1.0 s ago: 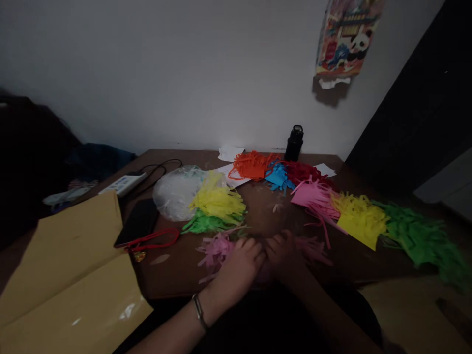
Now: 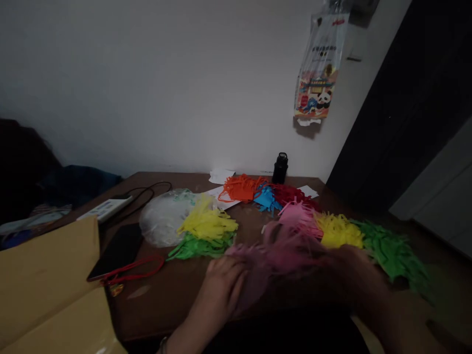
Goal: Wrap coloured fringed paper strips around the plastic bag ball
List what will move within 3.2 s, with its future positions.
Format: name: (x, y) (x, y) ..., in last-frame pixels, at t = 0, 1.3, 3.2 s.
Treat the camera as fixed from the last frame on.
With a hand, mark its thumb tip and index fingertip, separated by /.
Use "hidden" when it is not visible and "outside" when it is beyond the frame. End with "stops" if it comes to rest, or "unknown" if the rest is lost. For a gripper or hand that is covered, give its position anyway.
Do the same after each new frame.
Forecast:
pink fringed paper sheet: (258, 269) (241, 321) hidden
pink fringed paper sheet: (294, 239) (318, 286) (283, 215)
left hand: (242, 273)/(252, 268) (234, 317)/(239, 330) unknown
right hand: (332, 266)/(325, 267) (256, 313)/(253, 319) (262, 226)/(260, 210)

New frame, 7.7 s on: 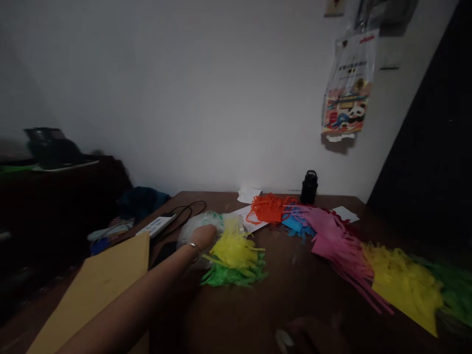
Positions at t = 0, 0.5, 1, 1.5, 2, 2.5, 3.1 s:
pink fringed paper sheet: hidden (313, 334) (298, 344) outside outside outside outside
left hand: (220, 238)/(219, 232) (223, 231)/(221, 232) (239, 307)/(234, 307) outside outside outside outside

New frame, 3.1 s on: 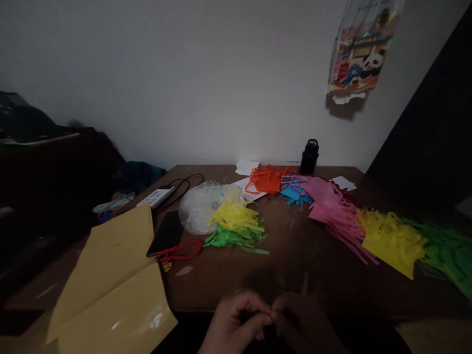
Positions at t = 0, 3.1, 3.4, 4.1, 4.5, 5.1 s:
pink fringed paper sheet: (271, 314) (234, 242) stops
pink fringed paper sheet: (322, 192) (285, 264) (289, 291) (290, 287) (288, 282) (290, 277)
left hand: (273, 314)/(269, 320) (277, 280)/(283, 278) (273, 311)/(274, 303) (257, 299)/(275, 277) (273, 296)/(272, 303) (272, 261)/(271, 256)
right hand: (275, 314)/(273, 324) (294, 286)/(293, 291) (309, 304)/(301, 302) (320, 311)/(304, 298) (313, 303)/(304, 299) (313, 270)/(312, 266)

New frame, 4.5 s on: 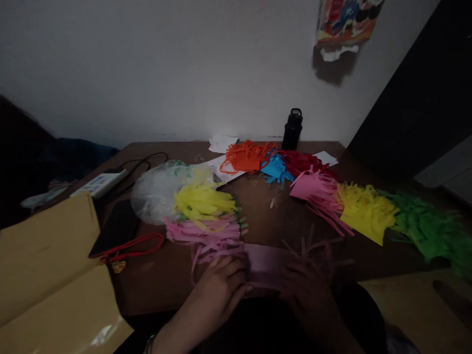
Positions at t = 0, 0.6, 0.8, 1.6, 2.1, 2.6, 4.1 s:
pink fringed paper sheet: (264, 266) (267, 260) (263, 259) (267, 275) (265, 285) (268, 286) (267, 300)
left hand: (247, 284)/(247, 290) (247, 247)/(248, 240) (244, 248)/(245, 240) (242, 270)/(245, 267) (249, 299)/(263, 286) (243, 282)/(248, 284) (256, 310)/(265, 309)
right hand: (289, 287)/(280, 284) (290, 252)/(289, 247) (270, 279)/(263, 268) (292, 270)/(290, 278) (285, 294)/(276, 286) (290, 275)/(291, 284) (282, 299)/(275, 303)

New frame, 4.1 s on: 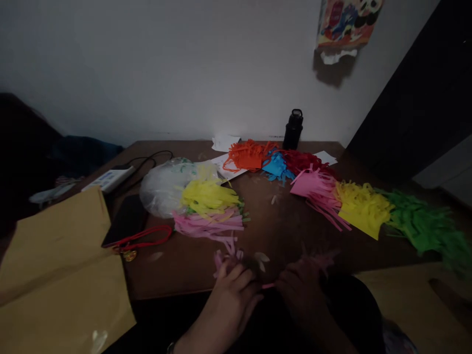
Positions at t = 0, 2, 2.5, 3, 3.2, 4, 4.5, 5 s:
pink fringed paper sheet: (268, 286) hidden hidden (247, 282) (248, 290) (253, 301) (247, 297) (205, 202)
left hand: (259, 294)/(267, 294) (196, 187)/(195, 183) (165, 174)/(163, 178) (220, 296)/(219, 292) (228, 303)/(225, 301) (239, 316)/(244, 317) (226, 307)/(230, 321) (157, 195)/(158, 190)

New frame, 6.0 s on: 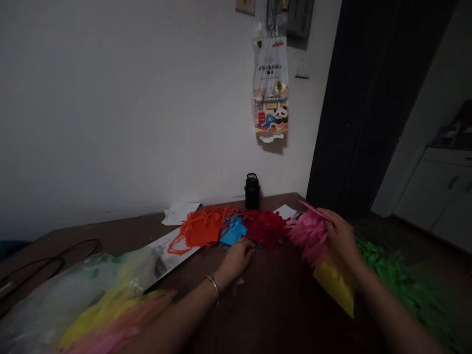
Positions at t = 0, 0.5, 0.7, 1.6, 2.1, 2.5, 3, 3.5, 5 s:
stack of pink fringed paper: (310, 231) (312, 253) stops
left hand: (252, 250)/(257, 251) (269, 248)/(267, 245) (267, 247)/(265, 245) (262, 249)/(260, 253) (267, 250)/(261, 255) (259, 247)/(260, 250) (266, 252)/(266, 254) stops
right hand: (323, 222)/(312, 213) (290, 252)/(284, 254) (275, 240)/(268, 234) (279, 234)/(279, 236) (271, 244)/(269, 247) stops

